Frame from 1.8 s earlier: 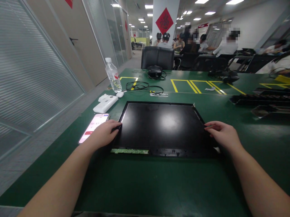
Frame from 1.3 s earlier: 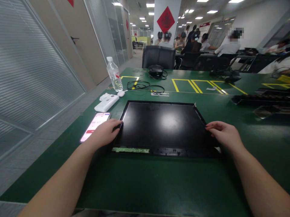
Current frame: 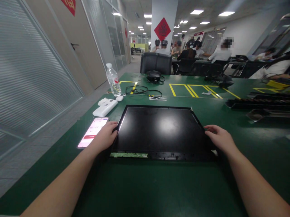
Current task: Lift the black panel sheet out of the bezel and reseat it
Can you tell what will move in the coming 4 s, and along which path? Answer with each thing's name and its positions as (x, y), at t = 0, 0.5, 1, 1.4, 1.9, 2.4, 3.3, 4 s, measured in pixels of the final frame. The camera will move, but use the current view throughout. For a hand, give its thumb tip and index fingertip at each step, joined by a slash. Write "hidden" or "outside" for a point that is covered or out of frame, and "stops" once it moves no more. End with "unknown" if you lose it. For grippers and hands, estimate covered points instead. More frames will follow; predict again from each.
black panel sheet: (160, 128) (160, 125) (160, 124) (160, 124) (160, 124) (159, 124) (159, 121) (167, 119)
left hand: (118, 130)/(121, 128) (117, 125)/(118, 120) (119, 125)/(119, 119) (125, 126)/(122, 119) (126, 127)/(120, 119) (127, 128)/(125, 123) (127, 129)/(124, 121) (119, 123)/(121, 118)
right hand: (206, 131)/(204, 129) (204, 132)/(200, 128) (202, 132)/(199, 129) (202, 132)/(199, 129) (202, 132)/(199, 129) (202, 132)/(199, 130) (202, 129)/(201, 125) (215, 123)/(201, 126)

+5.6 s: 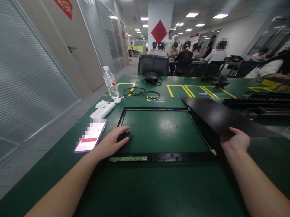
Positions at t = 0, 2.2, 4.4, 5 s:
black panel sheet: (220, 116) (214, 112) (157, 125) (146, 122)
left hand: (129, 138)/(131, 129) (129, 137)/(133, 133) (111, 124)/(114, 115) (104, 120)/(106, 110)
right hand: (225, 129)/(232, 128) (228, 126)/(233, 122) (200, 128)/(198, 126) (203, 128)/(198, 122)

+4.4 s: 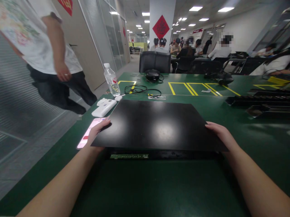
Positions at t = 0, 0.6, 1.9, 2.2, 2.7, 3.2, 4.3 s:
black panel sheet: (158, 123) (147, 119) (157, 124) stops
left hand: (112, 121)/(115, 112) (105, 117)/(107, 107) (120, 123)/(121, 115) (122, 124)/(124, 118) (121, 120)/(122, 120) (121, 119)/(122, 118) (123, 123)/(124, 117)

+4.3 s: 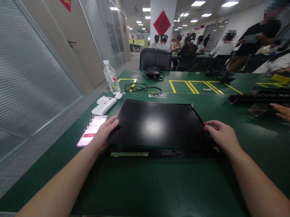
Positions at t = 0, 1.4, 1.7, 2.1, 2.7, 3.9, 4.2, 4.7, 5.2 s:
left hand: (123, 121)/(125, 115) (125, 125)/(126, 117) stops
right hand: (205, 126)/(204, 126) (204, 126)/(203, 127) (205, 127)/(203, 127) (205, 127)/(204, 127) (209, 128)/(203, 126) (207, 131)/(201, 126) stops

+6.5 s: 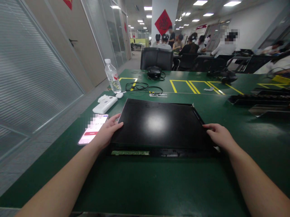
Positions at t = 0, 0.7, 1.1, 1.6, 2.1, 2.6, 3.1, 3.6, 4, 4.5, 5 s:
left hand: (126, 124)/(125, 114) (125, 124)/(124, 114) (127, 124)/(126, 114) (127, 124)/(126, 114) (127, 125)/(125, 116) (127, 126)/(123, 117) (127, 125)/(124, 116) (127, 125)/(124, 115) (125, 124)/(124, 116) (125, 126)/(123, 121) (126, 127)/(124, 122)

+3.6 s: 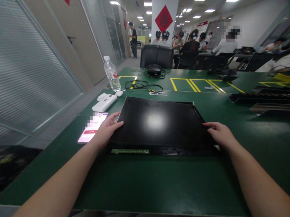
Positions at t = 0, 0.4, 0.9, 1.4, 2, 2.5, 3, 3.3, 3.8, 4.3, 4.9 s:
left hand: (126, 123)/(123, 113) (125, 122)/(123, 114) (125, 124)/(123, 119) (126, 125)/(124, 121) (126, 125)/(124, 121) (126, 126)/(124, 119) (128, 143)/(132, 128) (128, 144)/(133, 131) (124, 146)/(133, 133) (124, 145)/(132, 138) (124, 145)/(132, 139)

